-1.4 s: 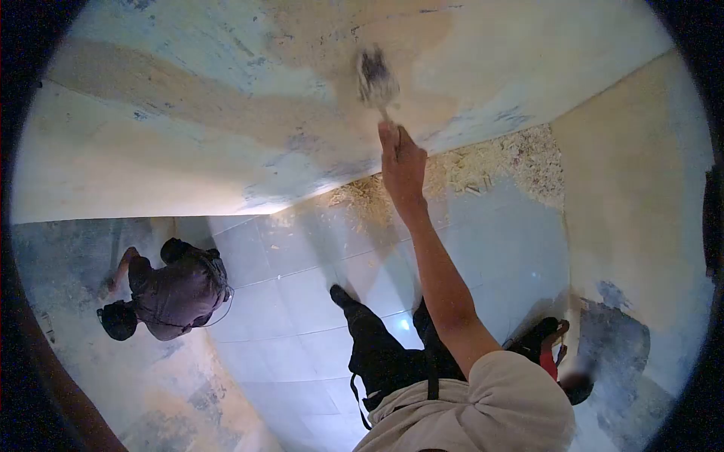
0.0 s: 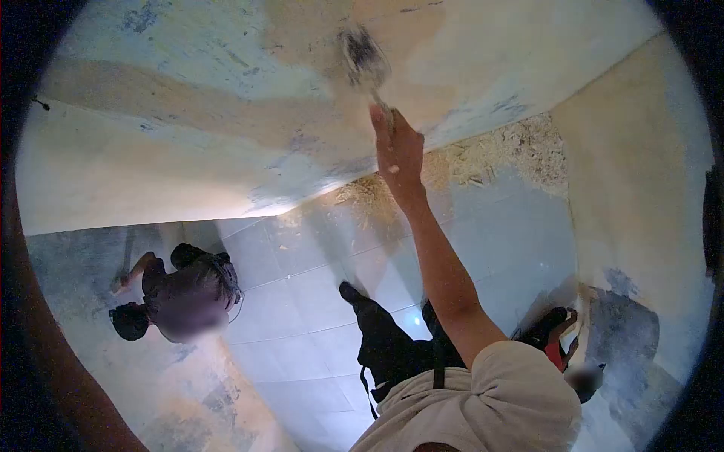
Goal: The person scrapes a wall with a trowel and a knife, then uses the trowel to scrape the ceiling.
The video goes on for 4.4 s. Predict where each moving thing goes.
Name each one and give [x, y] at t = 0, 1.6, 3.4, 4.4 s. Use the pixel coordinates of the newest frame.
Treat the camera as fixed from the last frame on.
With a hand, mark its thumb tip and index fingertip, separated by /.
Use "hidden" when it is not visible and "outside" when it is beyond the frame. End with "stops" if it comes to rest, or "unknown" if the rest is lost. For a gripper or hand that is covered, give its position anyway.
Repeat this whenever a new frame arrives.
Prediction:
plaster-covered metal trowel: [369, 75] [390, 97] [379, 86] [356, 53]
right hand: [371, 114]/[377, 121] [395, 125]/[399, 144] [382, 114]/[388, 136] [357, 102]/[362, 94]

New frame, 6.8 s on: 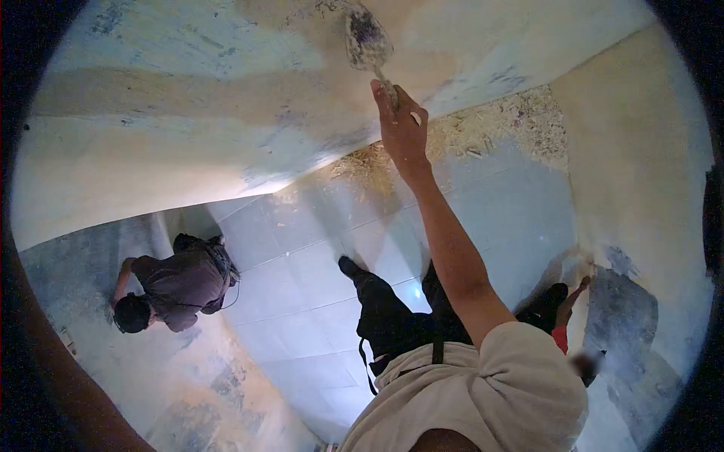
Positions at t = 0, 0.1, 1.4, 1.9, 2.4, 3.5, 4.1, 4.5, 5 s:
plaster-covered metal trowel: hidden hidden hidden [360, 34] [360, 23] [356, 29] [450, 193] [468, 238] [478, 268]

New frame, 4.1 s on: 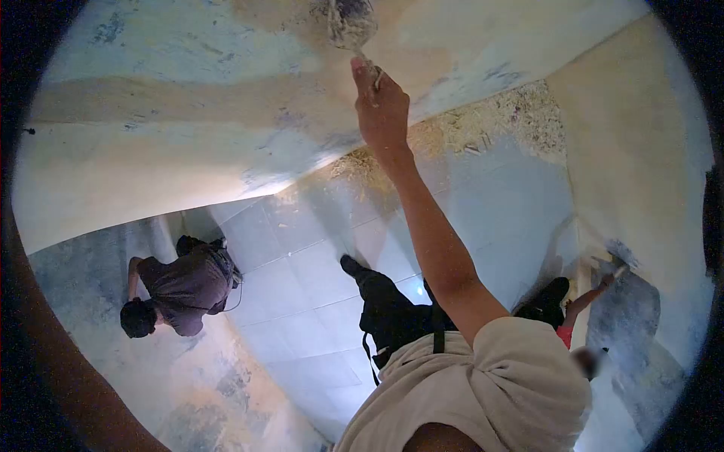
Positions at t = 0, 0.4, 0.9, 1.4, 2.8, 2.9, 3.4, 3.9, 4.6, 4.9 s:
plaster-covered metal trowel: [445, 191] [466, 235] [478, 264] [468, 282] [407, 313] [409, 318] [409, 300] [441, 251] [405, 90] [389, 60]
dark-bladed knife: hidden hidden hidden hidden [337, 321] [334, 323] [328, 328] [284, 184] hidden hidden

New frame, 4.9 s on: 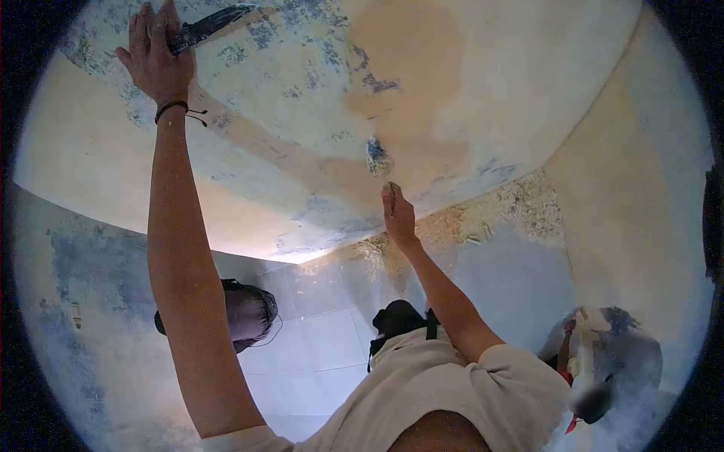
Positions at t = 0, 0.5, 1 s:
plaster-covered metal trowel: [382, 167] [382, 166] [364, 131]
dark-bladed knife: [209, 25] [204, 27] [181, 30]
left hand: [182, 21]/outside [181, 22]/outside [173, 29]/[164, 14]
right hand: [384, 193]/[389, 186] [385, 188]/[390, 183] [372, 161]/[377, 153]

